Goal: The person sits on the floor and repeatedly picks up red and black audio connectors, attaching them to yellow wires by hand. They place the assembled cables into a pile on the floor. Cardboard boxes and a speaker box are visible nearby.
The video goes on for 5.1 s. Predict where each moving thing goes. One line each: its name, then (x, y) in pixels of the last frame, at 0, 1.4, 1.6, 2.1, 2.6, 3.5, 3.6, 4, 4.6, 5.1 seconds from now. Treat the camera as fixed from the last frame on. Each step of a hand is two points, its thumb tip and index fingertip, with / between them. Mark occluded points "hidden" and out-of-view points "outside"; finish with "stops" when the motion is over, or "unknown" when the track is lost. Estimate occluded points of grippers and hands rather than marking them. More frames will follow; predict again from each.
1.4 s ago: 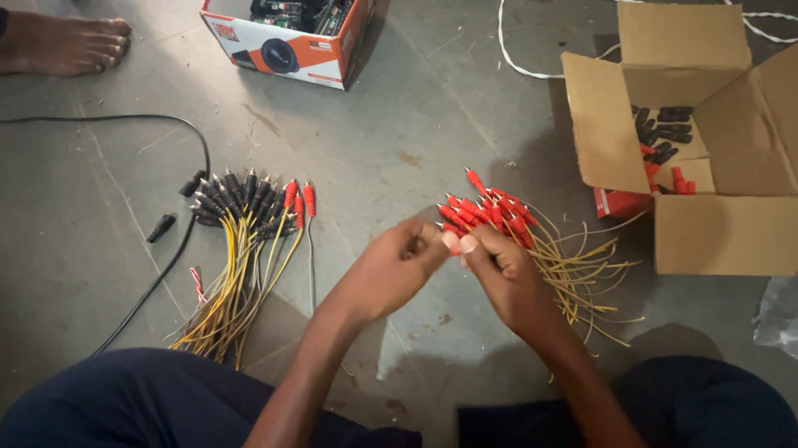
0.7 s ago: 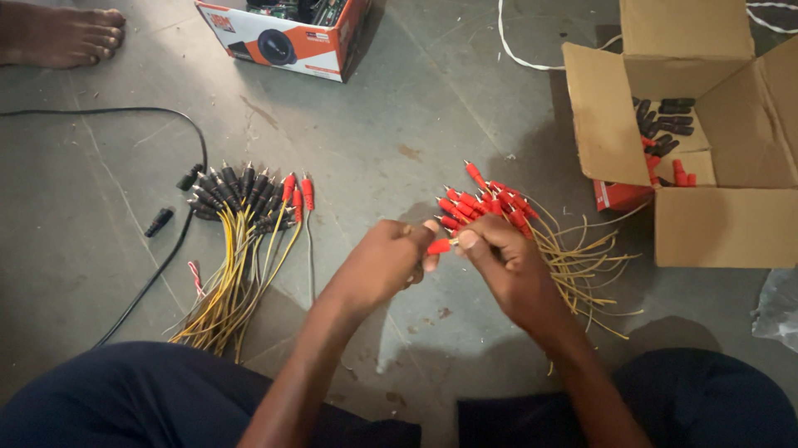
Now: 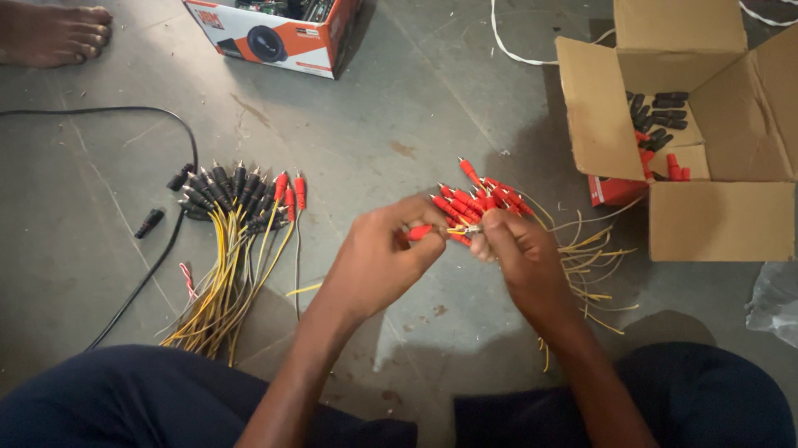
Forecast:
red RCA plug with yellow and grey wires: (421, 233) (440, 244) (448, 250) (442, 239) (447, 248) (444, 248) (445, 251) (446, 247) (452, 240) (418, 196)
left hand: (435, 237)/(437, 231) (440, 258)/(453, 238) (434, 261)/(456, 240) (431, 249)/(444, 233) (434, 255)/(447, 244) (432, 254)/(448, 235) (428, 256)/(447, 243) (438, 256)/(444, 240) (437, 248)/(446, 235) (426, 192)/(421, 189)
right hand: (489, 219)/(476, 245) (472, 228)/(472, 265) (466, 230)/(476, 270) (464, 232)/(459, 246) (464, 224)/(472, 268) (458, 242)/(460, 264) (458, 230)/(465, 266) (461, 241)/(464, 262) (467, 223)/(475, 257) (428, 251)/(427, 233)

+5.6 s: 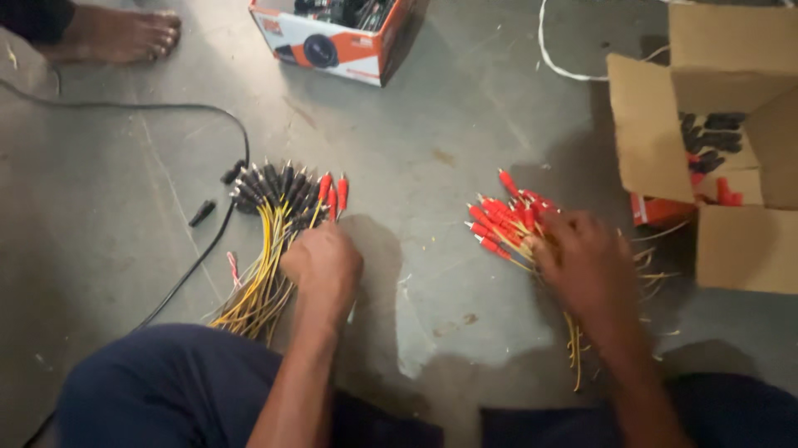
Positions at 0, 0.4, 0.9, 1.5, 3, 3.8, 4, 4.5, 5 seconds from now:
red RCA plug with yellow and grey wires: (343, 194) (399, 206) (468, 244) (472, 239) (462, 248) (474, 244) (455, 245) (465, 233) (469, 229)
left hand: (337, 242)/(334, 244) (396, 250)/(394, 244) (409, 288)/(411, 287) (467, 248)/(470, 234) (495, 236)/(476, 245) (470, 235)/(467, 259) (485, 242)/(487, 235) (489, 238)/(489, 236) (493, 244)/(497, 240)
right hand: (537, 237)/(549, 215) (507, 239)/(508, 228) (487, 236)/(477, 242) (496, 229)/(482, 246) (498, 228)/(494, 254) (510, 227)/(490, 240) (514, 224)/(505, 250) (531, 226)/(519, 249) (533, 227)/(537, 242)

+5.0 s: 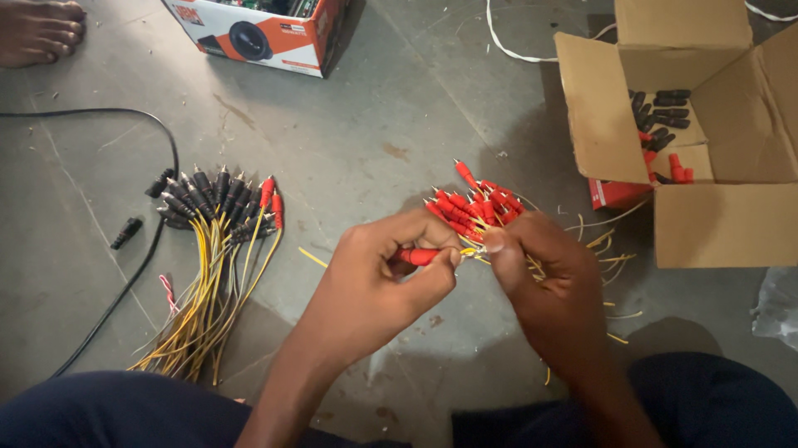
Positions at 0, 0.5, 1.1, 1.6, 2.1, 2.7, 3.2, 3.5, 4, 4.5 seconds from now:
red RCA plug with yellow and grey wires: (419, 256) (419, 254) (458, 263) (446, 250) (447, 254) (444, 251) (442, 258) (444, 262) (415, 197) (510, 197)
left hand: (450, 268)/(453, 262) (450, 264)/(462, 246) (448, 276)/(464, 246) (434, 264)/(452, 245) (429, 262)/(450, 244) (425, 266)/(448, 244) (423, 268)/(438, 258) (420, 271)/(441, 253) (421, 195)/(419, 200) (358, 234)/(316, 225)
right hand: (493, 241)/(499, 257) (503, 228)/(507, 267) (489, 234)/(498, 270) (477, 233)/(474, 272) (465, 232)/(474, 282) (474, 247)/(464, 262) (462, 252)/(462, 274) (459, 238)/(451, 268) (424, 260)/(412, 283) (529, 228)/(529, 203)

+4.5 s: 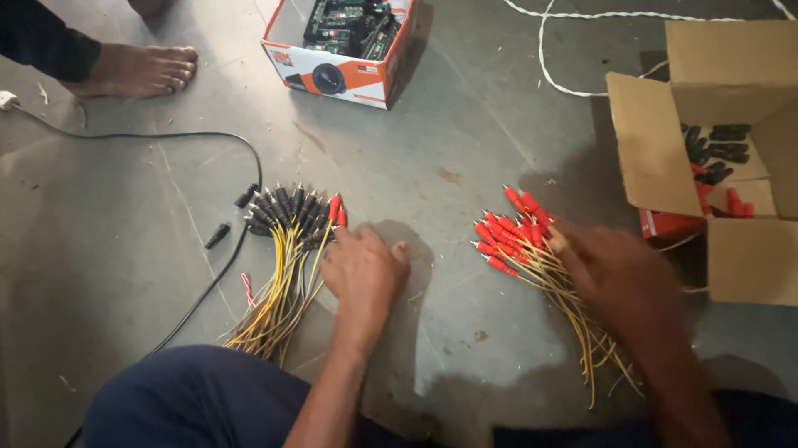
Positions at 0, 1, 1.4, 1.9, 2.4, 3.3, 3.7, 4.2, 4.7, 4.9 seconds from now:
red RCA plug with yellow and grey wires: (342, 218) (476, 266) (481, 262) (494, 260) (488, 261) (485, 267) (470, 265) (460, 262) (453, 262) (453, 259)
left hand: (401, 245)/(365, 236) (432, 285)/(448, 272) (460, 268)/(466, 260) (477, 265)/(475, 265) (483, 252)/(476, 280) (483, 245)/(482, 289) (470, 240)/(457, 291) (483, 262)/(482, 262) (479, 265)/(482, 257) (477, 263)/(479, 258)
right hand: (558, 247)/(559, 224) (494, 254)/(476, 261) (495, 255)/(479, 269) (506, 247)/(485, 268) (503, 246)/(490, 266) (500, 250)/(496, 273) (511, 251)/(498, 262) (514, 247)/(513, 266) (508, 254)/(506, 273) (505, 251)/(502, 273)

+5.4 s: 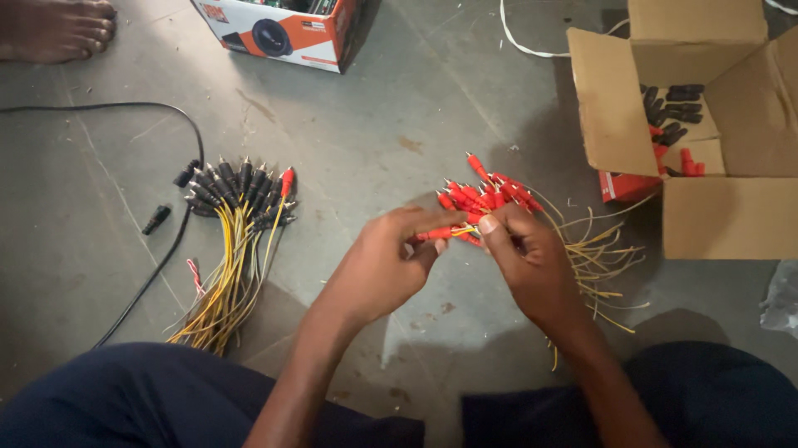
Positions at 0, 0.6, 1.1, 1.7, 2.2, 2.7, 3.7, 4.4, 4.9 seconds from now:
red RCA plug with yellow and grey wires: (436, 234) (457, 242) (455, 236) (446, 249) (456, 240) (455, 238) (456, 239) (511, 189) (503, 191)
left hand: (442, 246)/(464, 215) (451, 251)/(466, 235) (444, 245)/(459, 227) (426, 264)/(441, 257) (442, 251)/(455, 239) (443, 252)/(457, 237) (455, 250)/(443, 266) (297, 218)/(283, 215) (272, 212)/(262, 208)
right hand: (486, 223)/(482, 240) (477, 227)/(481, 265) (472, 242)/(468, 237) (473, 255)/(458, 234) (478, 214)/(470, 263) (479, 213)/(474, 263) (466, 228)/(455, 240) (527, 204)/(528, 183) (516, 210)/(513, 184)

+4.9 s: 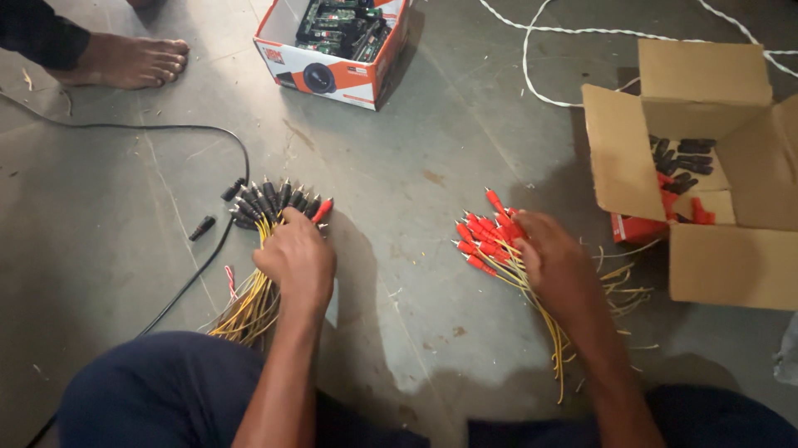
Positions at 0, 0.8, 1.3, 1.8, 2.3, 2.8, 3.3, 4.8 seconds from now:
red RCA plug with yellow and grey wires: (323, 210) (465, 250) (474, 255) (475, 254) (469, 259) (455, 258) (445, 254) (463, 263)
left hand: (303, 231)/(295, 227) (435, 268)/(432, 250) (468, 260)/(462, 261) (474, 250)/(460, 269) (467, 244)/(456, 283) (452, 244)/(447, 285) (465, 255)/(463, 256) (454, 272)/(456, 264)
right hand: (522, 242)/(520, 218) (489, 247)/(480, 266) (487, 244)/(470, 267) (485, 249)/(472, 265) (485, 254)/(470, 263) (491, 249)/(483, 264) (498, 246)/(487, 266) (488, 254)/(479, 281)

